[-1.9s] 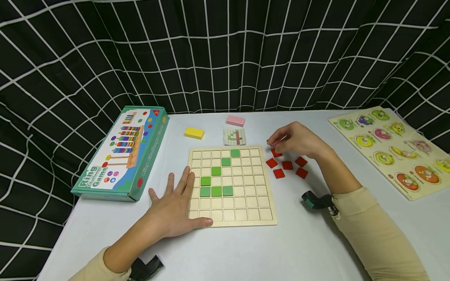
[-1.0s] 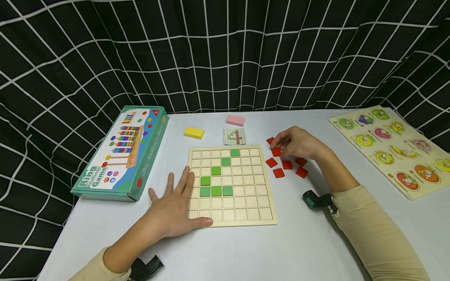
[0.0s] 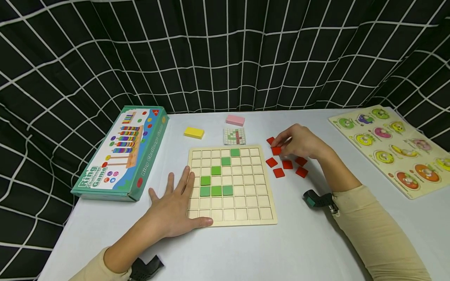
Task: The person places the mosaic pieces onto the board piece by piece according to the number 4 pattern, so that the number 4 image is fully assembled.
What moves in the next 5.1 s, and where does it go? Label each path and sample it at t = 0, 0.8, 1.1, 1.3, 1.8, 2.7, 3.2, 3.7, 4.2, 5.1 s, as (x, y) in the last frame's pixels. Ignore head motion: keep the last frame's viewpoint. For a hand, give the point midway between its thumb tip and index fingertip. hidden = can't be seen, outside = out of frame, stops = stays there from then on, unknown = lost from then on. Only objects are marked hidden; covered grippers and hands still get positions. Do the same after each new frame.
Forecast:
red square mosaic tile: (276, 150) (275, 150) (271, 150) (266, 151) (254, 154) (238, 159) stops
right hand: (281, 151) (280, 150) (276, 150) (271, 152) (258, 156) (244, 160) (241, 162) (241, 162) (242, 162) (250, 146)

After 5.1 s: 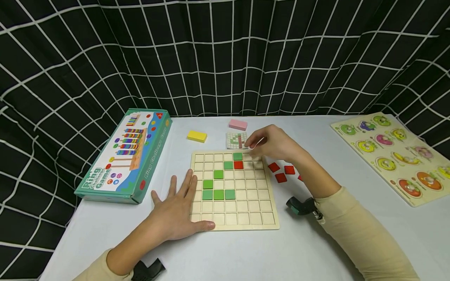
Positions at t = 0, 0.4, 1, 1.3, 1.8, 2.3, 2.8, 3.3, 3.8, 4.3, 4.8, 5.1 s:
red square mosaic tile: (274, 146) (274, 146) (274, 146) (274, 146) (274, 146) (275, 147) (275, 147) (273, 147) (267, 149) (257, 155) (246, 162) (244, 167)
right hand: (253, 151) (264, 145) (276, 141) (278, 144) (278, 146) (278, 147) (279, 147) (277, 147) (270, 149) (260, 155) (251, 164) (248, 170)

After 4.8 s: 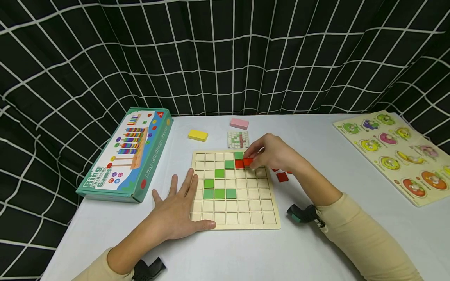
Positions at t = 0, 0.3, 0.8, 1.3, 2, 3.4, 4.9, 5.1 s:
red square mosaic tile: (247, 162) (245, 166) (241, 172) stops
right hand: (253, 163) (249, 169) (248, 174) (247, 175) (246, 175) (255, 163) (280, 167) (279, 167)

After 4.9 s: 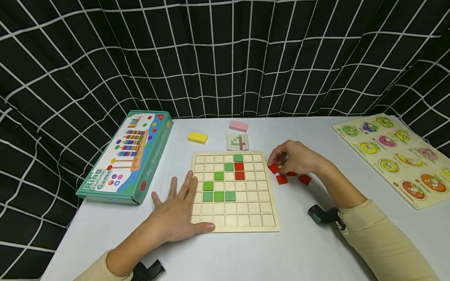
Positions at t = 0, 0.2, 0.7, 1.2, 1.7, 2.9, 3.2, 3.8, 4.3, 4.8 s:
red square mosaic tile: (274, 168) (274, 168) (275, 166) (269, 167) (260, 169) (241, 183) stops
right hand: (279, 170) (278, 170) (279, 168) (273, 168) (264, 172) (246, 186) (245, 187) (245, 187) (252, 177) (272, 172)

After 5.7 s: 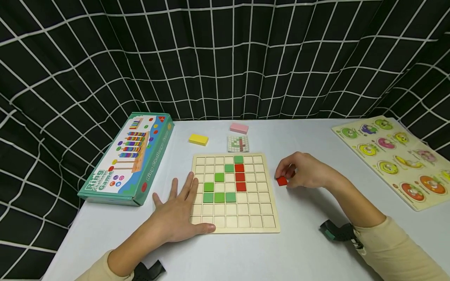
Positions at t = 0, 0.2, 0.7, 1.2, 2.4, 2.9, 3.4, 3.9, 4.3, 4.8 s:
red square mosaic tile: (282, 181) (282, 181) (282, 180) (281, 179) (267, 179) (256, 181) (246, 189) (242, 196) stops
right hand: (288, 183) (288, 183) (289, 181) (288, 181) (273, 181) (262, 184) (252, 192) (249, 198) (248, 200) (249, 193)

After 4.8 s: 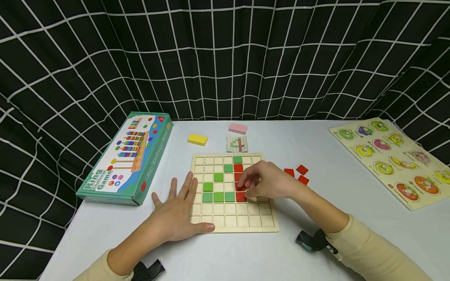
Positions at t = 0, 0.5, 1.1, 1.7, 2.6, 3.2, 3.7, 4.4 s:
red square mosaic tile: (289, 173) hidden hidden (289, 173) (289, 172) (286, 173) (279, 177) (263, 188)
right hand: (249, 193) (264, 181) (286, 171) (293, 169) (294, 174) (291, 175) (285, 179) (270, 190)

